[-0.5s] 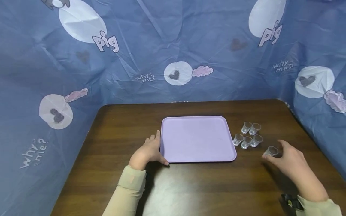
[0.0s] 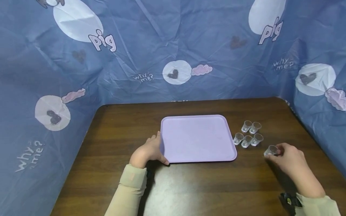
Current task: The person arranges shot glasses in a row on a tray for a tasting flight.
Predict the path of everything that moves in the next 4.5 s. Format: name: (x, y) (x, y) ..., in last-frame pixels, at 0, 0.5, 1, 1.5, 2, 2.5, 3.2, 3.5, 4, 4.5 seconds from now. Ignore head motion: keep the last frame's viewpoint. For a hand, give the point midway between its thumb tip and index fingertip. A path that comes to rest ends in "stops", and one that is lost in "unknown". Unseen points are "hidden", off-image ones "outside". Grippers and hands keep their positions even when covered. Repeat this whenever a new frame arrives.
clear shot glass: (271, 152) (271, 151) (270, 150) (266, 141) (237, 133) (208, 132) (175, 132) (172, 133) stops
right hand: (265, 149) (264, 149) (263, 149) (257, 141) (230, 135) (203, 134) (174, 133) (171, 134) (170, 135) (180, 130)

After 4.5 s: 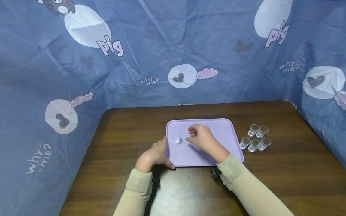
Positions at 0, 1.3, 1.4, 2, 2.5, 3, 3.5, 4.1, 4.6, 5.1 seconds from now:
clear shot glass: (264, 144) (264, 144) (264, 144) (264, 144) (264, 144) (264, 144) (270, 138) (253, 130) (225, 128) (200, 132)
right hand: (185, 133) (257, 129) (261, 131) (262, 142) (257, 143) (257, 143) (262, 138) (245, 131) (219, 130) (195, 134)

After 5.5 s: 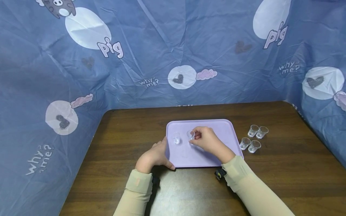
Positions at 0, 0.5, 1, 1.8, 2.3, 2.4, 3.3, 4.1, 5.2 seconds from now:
right hand: (188, 137) (185, 139) (185, 139) (195, 133) (218, 128) (227, 128) (251, 139) (249, 146) (251, 144)

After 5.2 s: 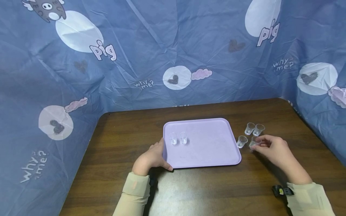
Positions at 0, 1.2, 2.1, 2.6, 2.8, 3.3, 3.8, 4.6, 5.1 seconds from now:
clear shot glass: (255, 142) (238, 133) (201, 133) (196, 136) stops
right hand: (248, 142) (231, 134) (197, 135) (192, 138) (192, 138) (192, 138) (195, 135) (217, 129) (233, 128)

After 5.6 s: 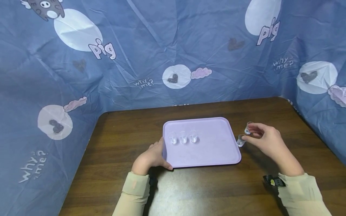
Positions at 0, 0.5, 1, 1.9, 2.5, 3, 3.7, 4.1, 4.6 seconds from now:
clear shot glass: (241, 141) (241, 141) (242, 140) (241, 140) (240, 136) (224, 134) (206, 135) stops
right hand: (239, 130) (240, 136) (238, 139) (236, 139) (234, 136) (219, 135) (203, 136) (202, 136) (207, 134)

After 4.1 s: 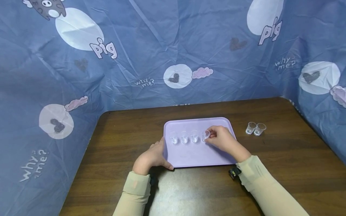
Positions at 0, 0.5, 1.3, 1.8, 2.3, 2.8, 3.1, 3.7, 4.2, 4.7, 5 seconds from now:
clear shot glass: (259, 129) (259, 129) (259, 129) (259, 129) (259, 129) (259, 129) (260, 129) (260, 130) (264, 129) (265, 125) (260, 124)
right hand: (203, 136) (208, 134) (224, 130) (241, 124) (256, 123) (258, 127) (256, 128) (253, 129) (257, 128) (258, 124) (253, 124)

